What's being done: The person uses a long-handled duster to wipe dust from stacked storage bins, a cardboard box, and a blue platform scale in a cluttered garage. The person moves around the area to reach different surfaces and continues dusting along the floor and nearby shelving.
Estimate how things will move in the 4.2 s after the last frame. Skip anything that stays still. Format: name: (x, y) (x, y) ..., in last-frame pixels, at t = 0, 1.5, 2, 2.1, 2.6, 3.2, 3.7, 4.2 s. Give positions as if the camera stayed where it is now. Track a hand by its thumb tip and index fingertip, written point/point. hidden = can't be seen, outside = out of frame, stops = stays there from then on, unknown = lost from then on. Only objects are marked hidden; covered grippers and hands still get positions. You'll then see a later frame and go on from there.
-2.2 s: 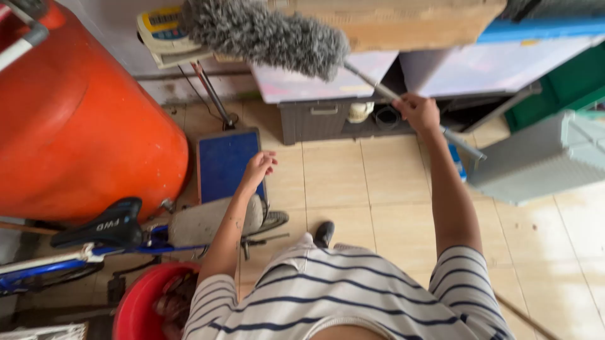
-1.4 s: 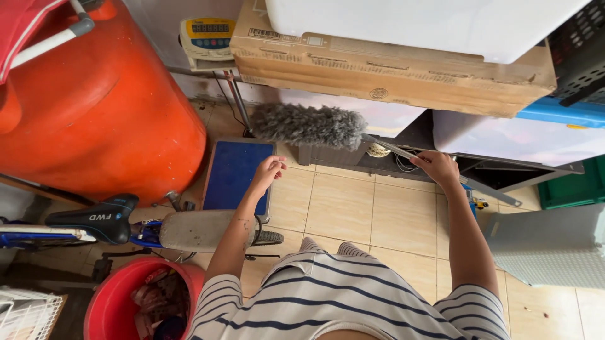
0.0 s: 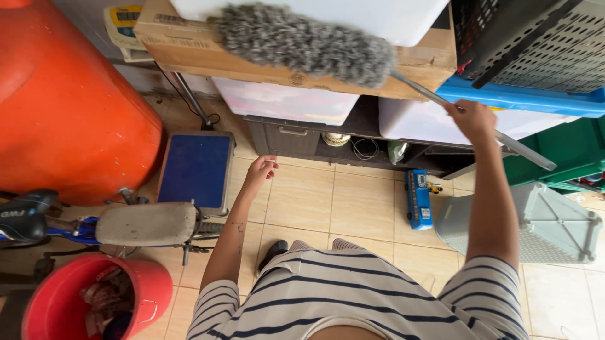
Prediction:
gray long-handled fluffy duster: (383, 68) (344, 56) (252, 37) (239, 35) (236, 36) (341, 54) (389, 75) (462, 94)
left hand: (272, 164)/(277, 157) (265, 176)/(269, 169) (251, 179)/(255, 172) (250, 178)/(253, 171) (243, 176)/(248, 168) (253, 177)/(257, 169) (269, 185)/(273, 177) (272, 191)/(275, 184)
right hand: (440, 103)/(450, 110) (409, 82)/(421, 81) (310, 46)/(330, 62) (296, 42)/(316, 59) (300, 46)/(318, 61) (407, 77)/(420, 81) (453, 109)/(464, 112) (531, 141)/(544, 141)

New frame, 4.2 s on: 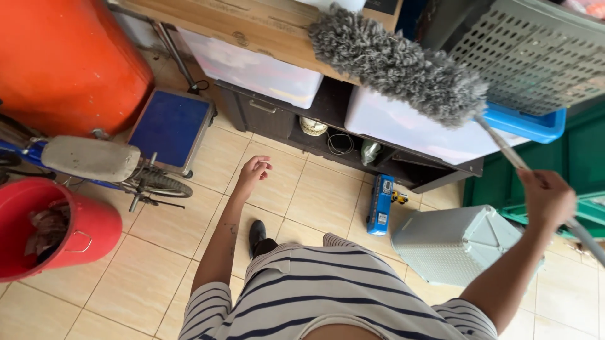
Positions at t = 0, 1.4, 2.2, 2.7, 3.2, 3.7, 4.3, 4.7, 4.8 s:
gray long-handled fluffy duster: (470, 110) (407, 3) (399, 3) (414, 101) (412, 28) outside (411, 32) (408, 123) (406, 131)
left hand: (265, 165)/(270, 159) (259, 141)/(265, 136) (269, 134)/(276, 131) (285, 138)/(292, 135) (279, 137)/(285, 134) (268, 133)/(274, 130) (285, 135)/(291, 131) (302, 141)/(308, 138) (300, 143)/(307, 140)
right hand: (526, 169)/(538, 170) (399, 67)/(410, 54) (395, 81)/(402, 72) (431, 194)/(437, 177) (409, 102)/(416, 90) (417, 41)/(418, 41) (407, 113)/(415, 100) (401, 195)/(410, 184) (399, 207)/(408, 196)

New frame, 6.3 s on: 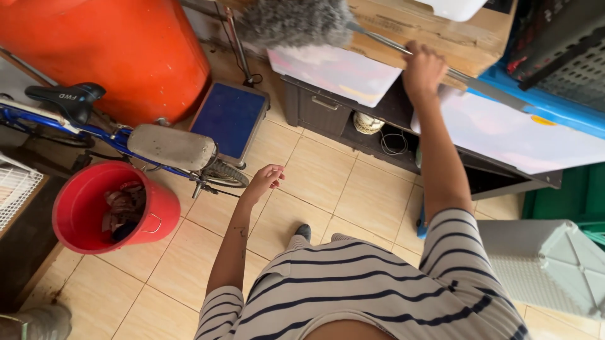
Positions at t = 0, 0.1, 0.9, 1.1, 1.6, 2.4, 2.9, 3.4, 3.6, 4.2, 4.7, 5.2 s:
gray long-handled fluffy duster: (340, 23) (319, 16) (379, 61) (420, 103) (479, 166) (446, 171) (454, 177) (488, 97) (493, 57) (513, 10) (521, 12) (533, 26)
left hand: (279, 171)/(285, 170) (274, 169)/(279, 167) (277, 166)/(282, 163) (293, 167)/(297, 165) (335, 172)/(338, 170) (355, 168)/(358, 167) (353, 168)/(357, 167) (355, 162)/(359, 160) (357, 153)/(361, 152) (365, 130)/(366, 130) (380, 131)/(381, 131) (398, 129)/(401, 129)
right hand: (412, 49)/(408, 44) (388, 37)/(385, 37) (426, 112)/(432, 107) (459, 157)/(463, 153) (487, 226)/(490, 221) (442, 230)/(444, 239) (443, 236)/(443, 245) (476, 168)/(483, 161) (486, 127)/(490, 117) (509, 45)/(510, 34) (519, 61)/(519, 51) (531, 95)/(547, 80)

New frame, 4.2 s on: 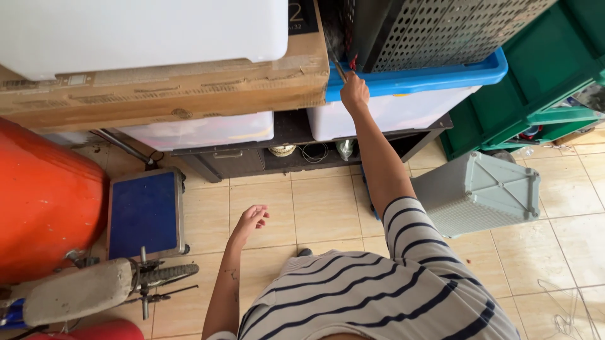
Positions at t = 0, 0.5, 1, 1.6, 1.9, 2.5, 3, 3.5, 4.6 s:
gray long-handled fluffy duster: (335, 59) (339, 60) (351, 72) (339, 74) (335, 73) (334, 72) (333, 81) (341, 93) (344, 98)
left hand: (266, 209)/(269, 205) (280, 202)/(283, 199) (294, 194)/(298, 190) (293, 198)/(296, 194) (339, 176)/(344, 172) (365, 184)/(362, 170) (360, 192)/(362, 182) (342, 177)/(353, 178) (366, 187)/(368, 183)
right hand: (347, 85)/(343, 76) (360, 96)/(356, 88) (381, 123)/(386, 108) (360, 127)/(353, 125) (349, 124)/(337, 124) (338, 112)/(345, 91) (330, 93)/(334, 101) (344, 106)/(341, 106) (357, 145)/(359, 131)

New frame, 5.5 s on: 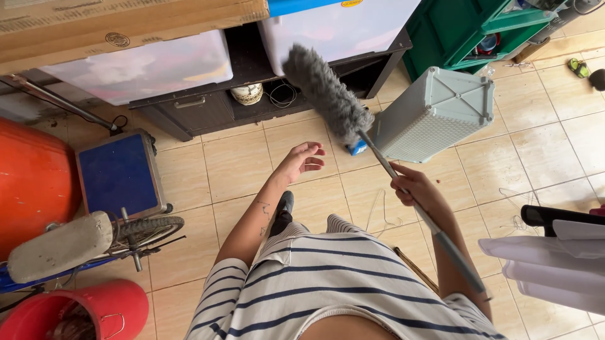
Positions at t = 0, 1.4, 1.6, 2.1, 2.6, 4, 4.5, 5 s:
gray long-handled fluffy duster: (357, 128) (299, 4) (299, 3) (312, 24) (341, 68) (484, 58) (529, 82) (393, 83)
left hand: (317, 146)/(320, 144) (272, 143)/(277, 141) (269, 141)/(274, 139) (284, 140)/(289, 136) (293, 138)/(297, 136) (286, 136)/(290, 133) (291, 138)/(295, 135) (302, 137)/(306, 135)
right hand: (395, 178)/(388, 162) (309, 56)/(307, 32) (312, 56)/(309, 33) (331, 89)/(327, 64) (366, 133)/(361, 111) (496, 128)/(504, 108) (503, 136)/(515, 118) (432, 112)/(425, 108)

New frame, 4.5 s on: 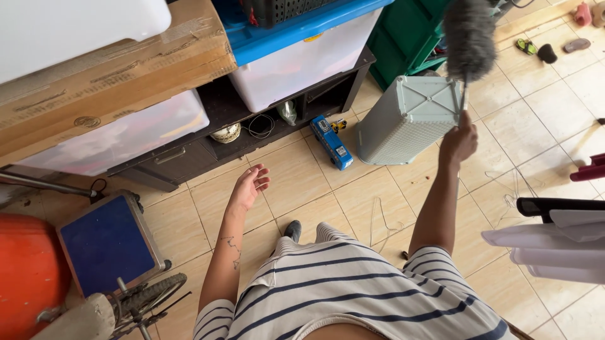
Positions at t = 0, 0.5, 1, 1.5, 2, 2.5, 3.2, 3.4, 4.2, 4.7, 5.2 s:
gray long-handled fluffy duster: (467, 72) (343, 95) (282, 75) (371, 17) (321, 44) (271, 86) (262, 168) (242, 159) (226, 155) (232, 165) (274, 199)
left hand: (257, 167)/(261, 162) (267, 164)/(272, 161) (256, 167)/(262, 163) (244, 172)/(249, 167) (241, 172)/(246, 167) (237, 175)/(241, 170) (260, 214)/(264, 210) (272, 219)/(275, 213) (259, 216)/(264, 216) (276, 246)/(278, 241) (226, 270)/(229, 261)
right hand: (457, 125)/(463, 107) (385, 116)/(378, 113) (331, 58)/(333, 58) (380, 13)/(381, 10) (366, 15)/(370, 17) (334, 83)/(340, 85) (298, 196)/(301, 195) (277, 193)/(277, 193) (242, 191)/(242, 182) (262, 217)/(261, 205) (303, 244)/(304, 233)

